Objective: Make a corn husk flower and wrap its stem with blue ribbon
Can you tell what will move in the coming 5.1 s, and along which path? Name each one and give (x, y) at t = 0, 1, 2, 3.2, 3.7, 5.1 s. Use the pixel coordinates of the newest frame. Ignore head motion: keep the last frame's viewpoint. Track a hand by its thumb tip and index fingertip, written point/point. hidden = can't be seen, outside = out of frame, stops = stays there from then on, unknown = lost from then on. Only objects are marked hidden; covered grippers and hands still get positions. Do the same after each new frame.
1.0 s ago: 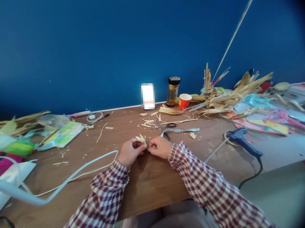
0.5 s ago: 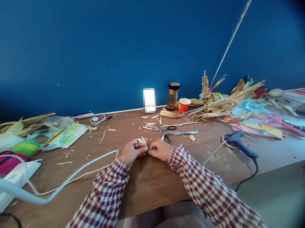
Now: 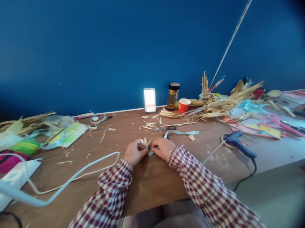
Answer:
light blue ribbon: (170, 132) (164, 147) (173, 149) (173, 149) (173, 149) (183, 140)
blue hot glue gun: (237, 141) (237, 141) (241, 136) (253, 120) (234, 136) (164, 150)
right hand: (152, 149)/(153, 150) (173, 142)/(171, 145) (249, 146)/(247, 139) (255, 128)/(252, 125) (240, 144)/(235, 144) (170, 154)/(171, 159)

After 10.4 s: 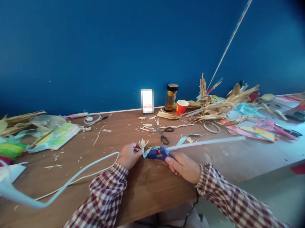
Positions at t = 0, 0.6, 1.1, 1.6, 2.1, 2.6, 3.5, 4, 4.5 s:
light blue ribbon: (180, 142) (181, 141) (181, 141) (181, 142) (181, 142) (159, 148) (169, 149) (152, 149) (149, 153)
blue hot glue gun: (160, 154) (161, 152) (161, 153) (160, 151) (161, 153) (177, 152) (220, 136) stops
right hand: (167, 157)/(169, 166) (167, 156)/(170, 165) (167, 157)/(169, 165) (166, 155)/(168, 164) (166, 158)/(167, 165) (184, 157)/(180, 156) (227, 144)/(226, 137) (155, 144)/(153, 146) (149, 146)/(151, 154)

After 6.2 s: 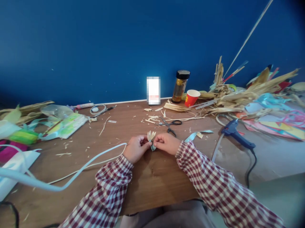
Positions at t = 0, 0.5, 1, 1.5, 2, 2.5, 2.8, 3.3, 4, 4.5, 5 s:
corn husk flower: (151, 137) (151, 137) (152, 137) (152, 135) (151, 134) (151, 131) (151, 132) (152, 131) (149, 131) (151, 133) (148, 131)
light blue ribbon: (153, 148) (154, 147) (154, 146) (155, 146) (154, 144) (158, 140) (158, 140) (155, 141) (154, 141) (155, 143) (156, 141)
left hand: (153, 143)/(154, 141) (153, 144)/(154, 141) (153, 143)/(152, 141) (155, 142)/(152, 141) (154, 140)/(151, 137) (154, 137)/(150, 135) (155, 141)/(152, 138) (155, 140)/(152, 137) (153, 139)/(150, 138) (155, 141)/(152, 140) (153, 138)/(149, 138)
right hand: (154, 145)/(155, 147) (157, 146)/(155, 142) (154, 147)/(156, 141) (156, 145)/(157, 139) (153, 146)/(156, 138) (155, 143)/(157, 136) (155, 143)/(156, 136) (155, 139)/(157, 135) (155, 138)/(155, 137) (156, 142)/(156, 136) (153, 145)/(153, 140)

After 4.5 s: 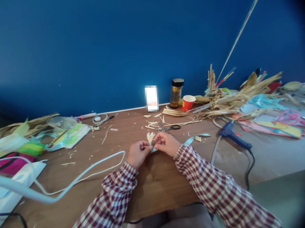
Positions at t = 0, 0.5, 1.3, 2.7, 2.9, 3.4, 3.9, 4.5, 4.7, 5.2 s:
corn husk flower: (151, 139) (147, 137) (150, 138) (153, 138) (154, 136) (153, 136) (156, 133) (154, 133) (154, 133) (151, 136)
light blue ribbon: (154, 149) (156, 147) (157, 146) (157, 148) (156, 146) (188, 143) (190, 142) (187, 141) stops
left hand: (155, 147)/(152, 146) (152, 144)/(149, 144) (153, 145)/(150, 145) (154, 146)/(149, 137) (154, 145)/(153, 146) (156, 146)/(154, 153) (153, 144)/(153, 145) (155, 147)/(155, 150) (153, 144)/(154, 147) (155, 147)/(154, 146)
right hand: (155, 147)/(155, 142) (153, 151)/(153, 146) (151, 151)/(155, 146) (154, 142)/(155, 145) (155, 140)/(156, 143) (154, 141)/(154, 144) (156, 137)/(157, 140) (154, 138)/(155, 141) (155, 137)/(156, 140) (152, 140)/(154, 143)

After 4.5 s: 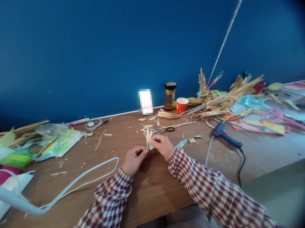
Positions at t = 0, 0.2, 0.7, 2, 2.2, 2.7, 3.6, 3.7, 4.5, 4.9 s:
corn husk flower: (148, 137) (149, 137) (146, 139) (148, 139) (149, 138) (147, 139) (142, 141) (142, 141) (138, 139) (137, 139)
light blue ribbon: (181, 143) (181, 144) (181, 144) (181, 143) (181, 144) (181, 144) (153, 152) (162, 152) (164, 149) (164, 149)
black-handled scissors: (163, 131) (163, 131) (163, 131) (163, 131) (163, 131) (163, 131) (163, 131) (163, 131) (160, 134) (160, 123)
left hand: (150, 150)/(150, 153) (147, 148)/(149, 151) (149, 150)/(149, 149) (149, 151)/(151, 151) (149, 151)/(150, 150) (150, 152)/(150, 153) (144, 149)/(142, 146) (144, 150)/(142, 147) (141, 146)/(139, 146) (140, 146)/(139, 145)
right hand: (149, 141)/(150, 145) (149, 140)/(151, 143) (147, 143)/(148, 146) (146, 145)/(148, 148) (147, 143)/(149, 148) (147, 144)/(145, 147) (156, 148)/(155, 147) (159, 142)/(159, 143) (165, 138)/(165, 137) (163, 128)/(159, 129)

